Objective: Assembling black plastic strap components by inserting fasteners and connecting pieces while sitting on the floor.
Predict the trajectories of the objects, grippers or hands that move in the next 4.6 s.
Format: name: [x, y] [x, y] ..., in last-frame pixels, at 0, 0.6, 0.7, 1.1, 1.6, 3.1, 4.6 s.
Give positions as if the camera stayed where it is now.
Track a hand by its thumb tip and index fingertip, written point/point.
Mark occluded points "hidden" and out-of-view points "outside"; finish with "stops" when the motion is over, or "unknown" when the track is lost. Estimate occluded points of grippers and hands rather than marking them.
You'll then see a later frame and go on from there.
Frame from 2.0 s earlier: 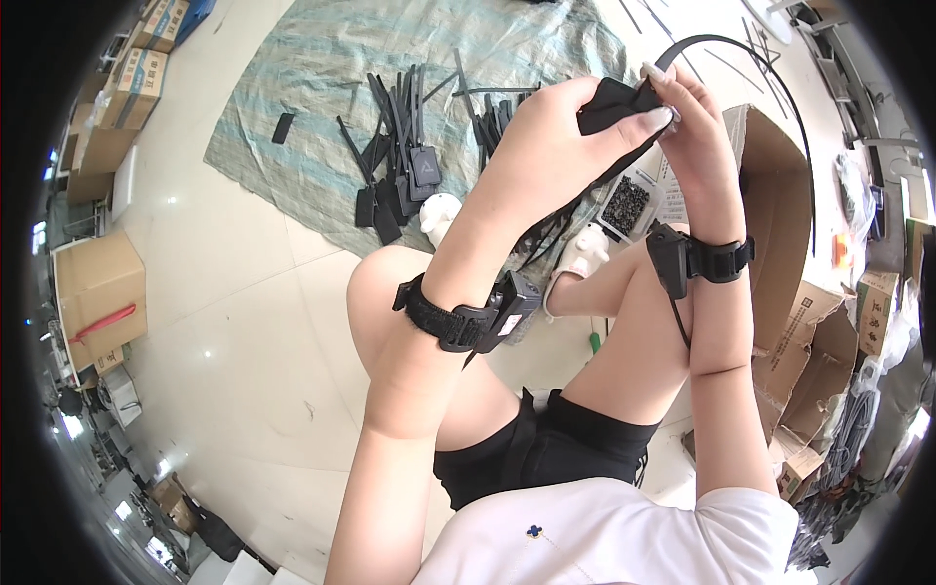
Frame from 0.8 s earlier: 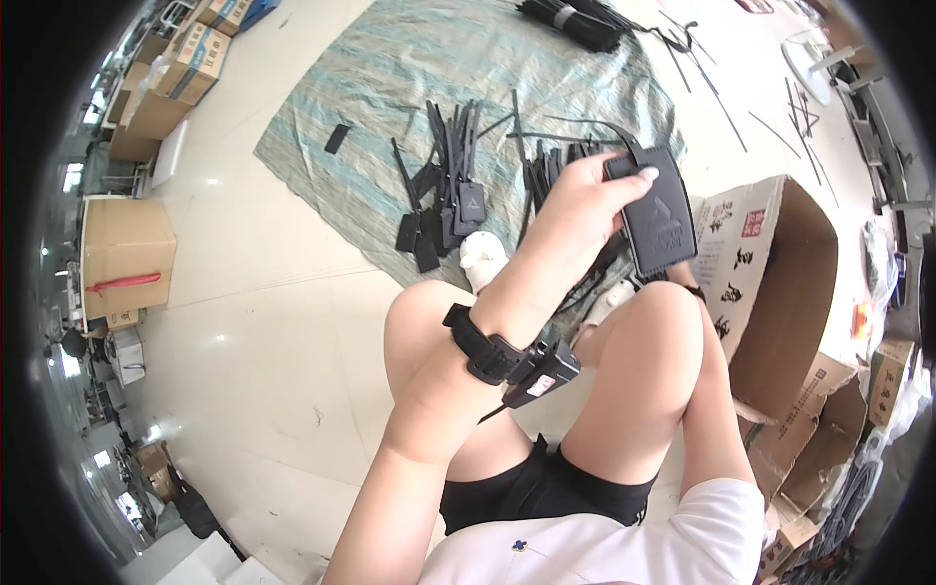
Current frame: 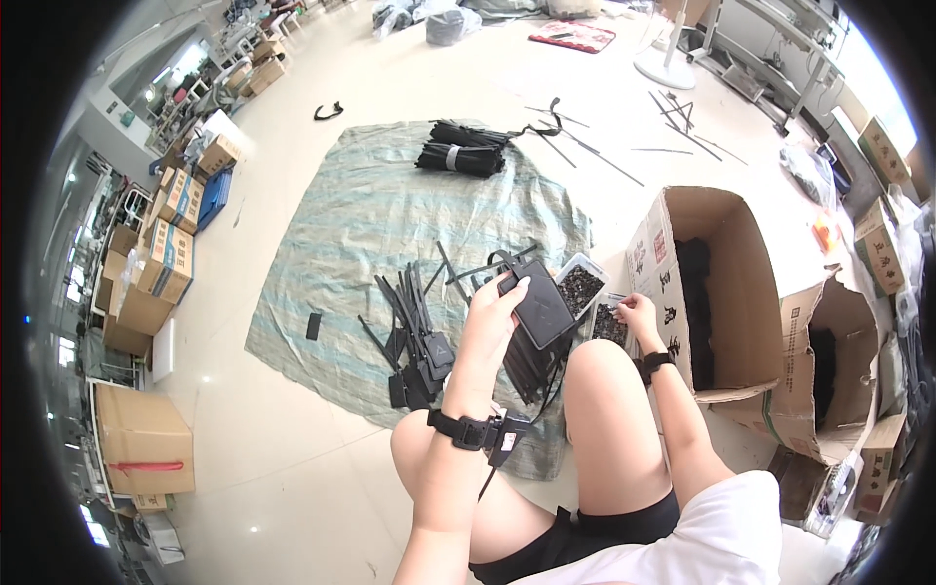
black luggage tag with attached strap: [537, 300] [535, 306] [530, 308] [536, 303] [539, 274] [556, 254] [559, 275]
small metal fastener: [616, 307] [581, 268] [543, 253] [527, 254] [534, 252] [551, 233] hidden
left hand: [527, 282]/[537, 271] [529, 285]/[535, 273] [528, 284]/[533, 272] [537, 281]/[536, 268] [539, 281]/[538, 276] [552, 271]/[556, 270] [557, 279]/[556, 272]
right hand: [623, 305]/[623, 305] [582, 260]/[569, 265] [551, 246]/[538, 251] [536, 256]/[527, 250] [545, 260]/[530, 249] [562, 230]/[545, 225] [552, 250]/[540, 248]

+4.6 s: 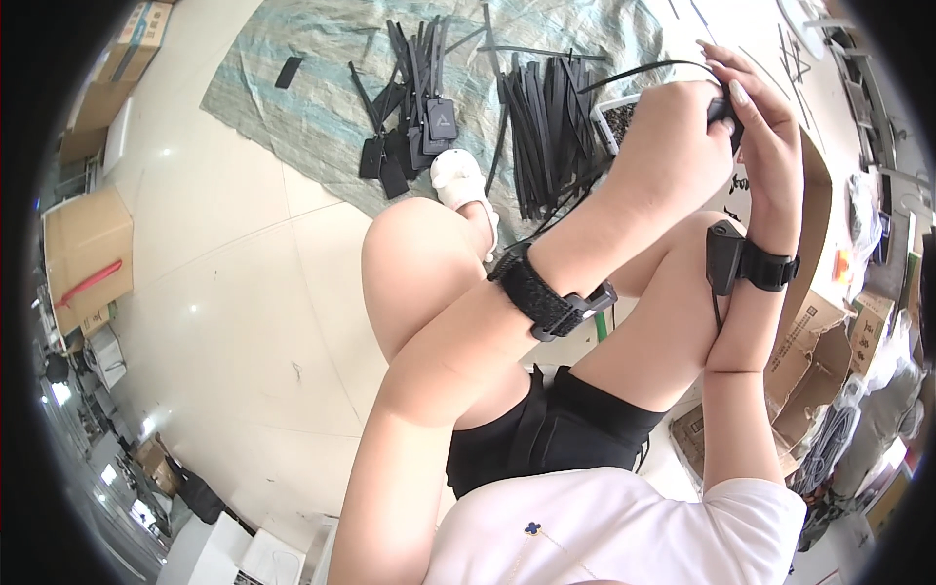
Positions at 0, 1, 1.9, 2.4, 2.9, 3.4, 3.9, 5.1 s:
black luggage tag with attached strap: [724, 120] [735, 118] [694, 123] [397, 87] hidden hidden hidden hidden
black plastic strap: [497, 146] [497, 146] [497, 146] [497, 146] [497, 146] [495, 140] [493, 157] [611, 87]
left hand: [727, 125]/[721, 114] [730, 125]/[730, 128] [705, 108]/[693, 82] [400, 42]/[408, 16] [399, 79]/[378, 57] [494, 188]/[484, 172] [499, 187]/[487, 192] [634, 121]/[634, 116]
right hand: [730, 89]/[713, 73] [748, 92]/[729, 83] [714, 75]/[711, 75] [722, 78]/[697, 68] [715, 74]/[690, 72] [705, 61]/[683, 74] [729, 64]/[700, 72] [667, 51]/[624, 34]

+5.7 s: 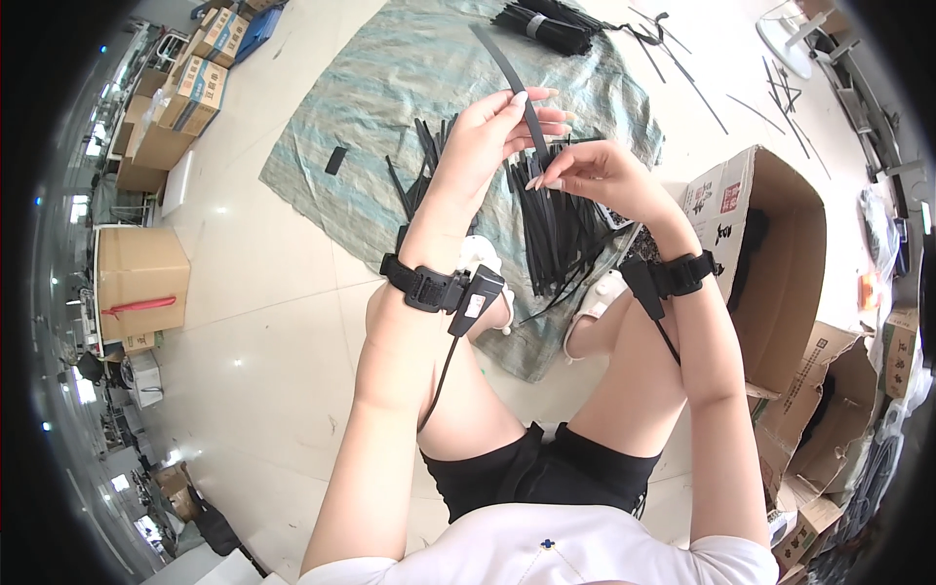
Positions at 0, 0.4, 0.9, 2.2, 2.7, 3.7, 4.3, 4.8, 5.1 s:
black plastic strap: [529, 117] [531, 108] [602, 117] [665, 153] [577, 108] [611, 125] [609, 121] [603, 127] [610, 125]
black luggage tag: hidden hidden hidden [762, 275] [687, 79] [654, 112] [639, 115] [635, 128] [637, 128]
left hand: [523, 94]/[550, 100] [533, 72]/[570, 78] [611, 101]/[639, 124] [651, 146]/[666, 172] [579, 100]/[602, 114] [609, 123]/[617, 145] [600, 119]/[611, 143] stops
right hand: [559, 184]/[545, 182] [574, 186]/[559, 180] [745, 270]/[748, 272] [764, 264]/[770, 269] [727, 143]/[728, 111] [640, 133]/[645, 126] [648, 134]/[643, 105] [644, 139]/[632, 89] [632, 145]/[637, 94]

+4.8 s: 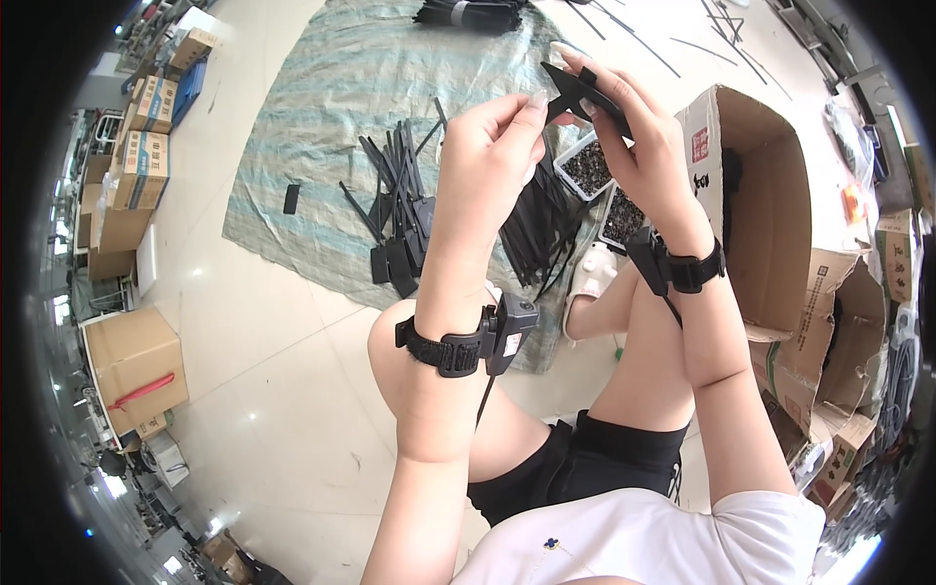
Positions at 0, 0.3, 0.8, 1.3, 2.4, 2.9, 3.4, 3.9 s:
black plastic strap: [553, 111] [561, 106] [564, 98] [551, 103] [537, 110] [510, 66] [494, 70] [512, 80]
black luggage tag: [588, 99] [591, 99] [580, 96] [570, 114] [575, 169] [585, 169] stops
left hand: [541, 101]/[568, 119] [548, 98]/[569, 122] [552, 99]/[565, 132] [554, 88]/[568, 125] [521, 93]/[534, 117] [541, 94]/[548, 103] [540, 97]/[544, 108] [558, 99]/[548, 115]
right hand: [600, 109]/[576, 57] [588, 118]/[583, 60] [580, 120]/[579, 50] [594, 116]/[548, 74] [561, 137]/[557, 138] [565, 131]/[566, 139] stops

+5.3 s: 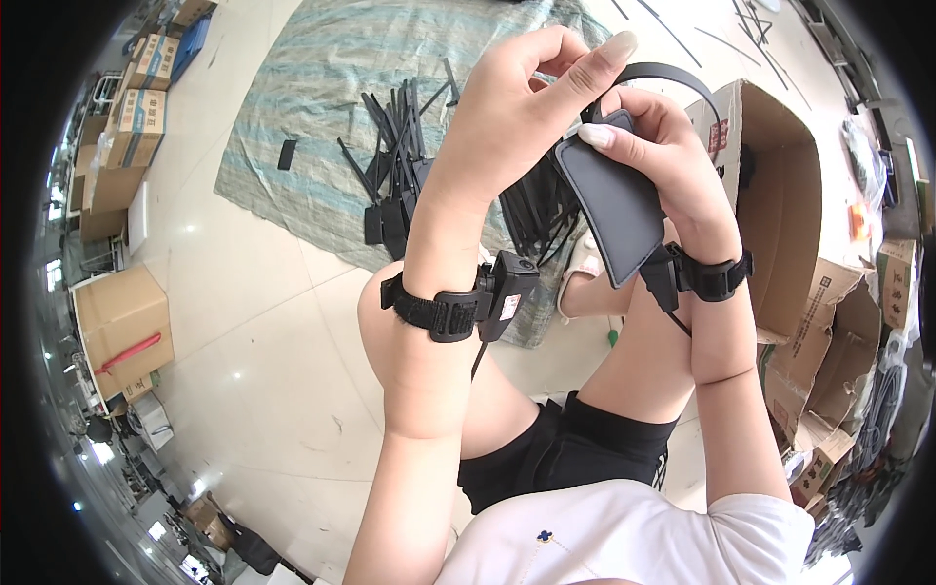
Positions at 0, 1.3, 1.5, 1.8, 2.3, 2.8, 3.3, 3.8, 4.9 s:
black plastic strap: [661, 70] [650, 55] [652, 60] [653, 64] [605, 78] [594, 82] [636, 91] [610, 31] [362, 27]
black luggage tag: [613, 197] [602, 198] [603, 192] [603, 192] [541, 87] [559, 137] [601, 134] [644, 142] [492, 82]
small metal fastener: hidden hidden hidden hidden hidden hidden hidden [694, 194] [600, 48]
left hand: [633, 64]/[595, 90] [581, 97]/[577, 98] [585, 89]/[583, 89] [590, 89]/[584, 96] [501, 23]/[491, 45] [563, 90]/[544, 104] [586, 94]/[568, 104] [581, 80]/[595, 84] [451, 37]/[438, 75]
right hand: [584, 130]/[590, 125] [577, 135]/[582, 134] [579, 129]/[589, 131] [580, 129]/[592, 128] [733, 57]/[717, 44] [599, 163]/[598, 160] [606, 140]/[611, 140] [688, 194]/[692, 208] [608, 45]/[600, 49]

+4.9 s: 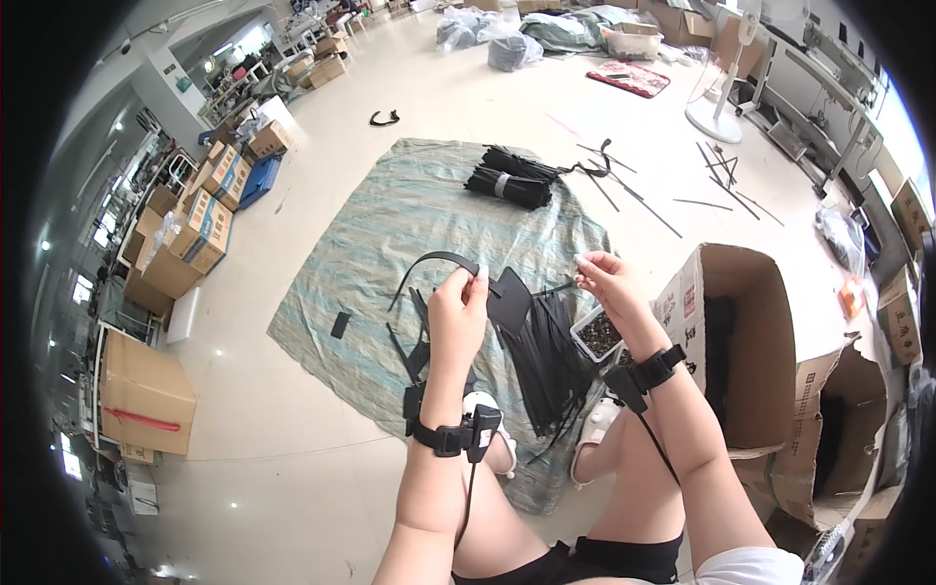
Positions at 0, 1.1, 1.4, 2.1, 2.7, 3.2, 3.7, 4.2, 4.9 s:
black plastic strap: [431, 256] [504, 243] [503, 251] [502, 254] [506, 259] [501, 248] [516, 263] [505, 268] [510, 247]
black luggage tag: [507, 300] [570, 301] [574, 305] [570, 310] [569, 315] [567, 314] [563, 321] [556, 337] [562, 343]
small metal fastener: [578, 263] [559, 263] [560, 263] [559, 266] [558, 270] hidden hidden hidden hidden
left hand: [483, 270]/[476, 294] [553, 260]/[550, 275] [552, 260]/[550, 278] [553, 262]/[547, 288] [552, 272]/[551, 286] [544, 266]/[540, 277] [538, 275]/[542, 290] [527, 286]/[526, 305] [542, 280]/[529, 298]
right hand: [582, 260]/[578, 264] [566, 267]/[556, 269] [567, 266]/[558, 265] [566, 268]/[560, 266] [565, 269]/[554, 271] [552, 271]/[555, 270] [542, 281]/[552, 287] [533, 299]/[538, 303] [547, 284]/[542, 306]

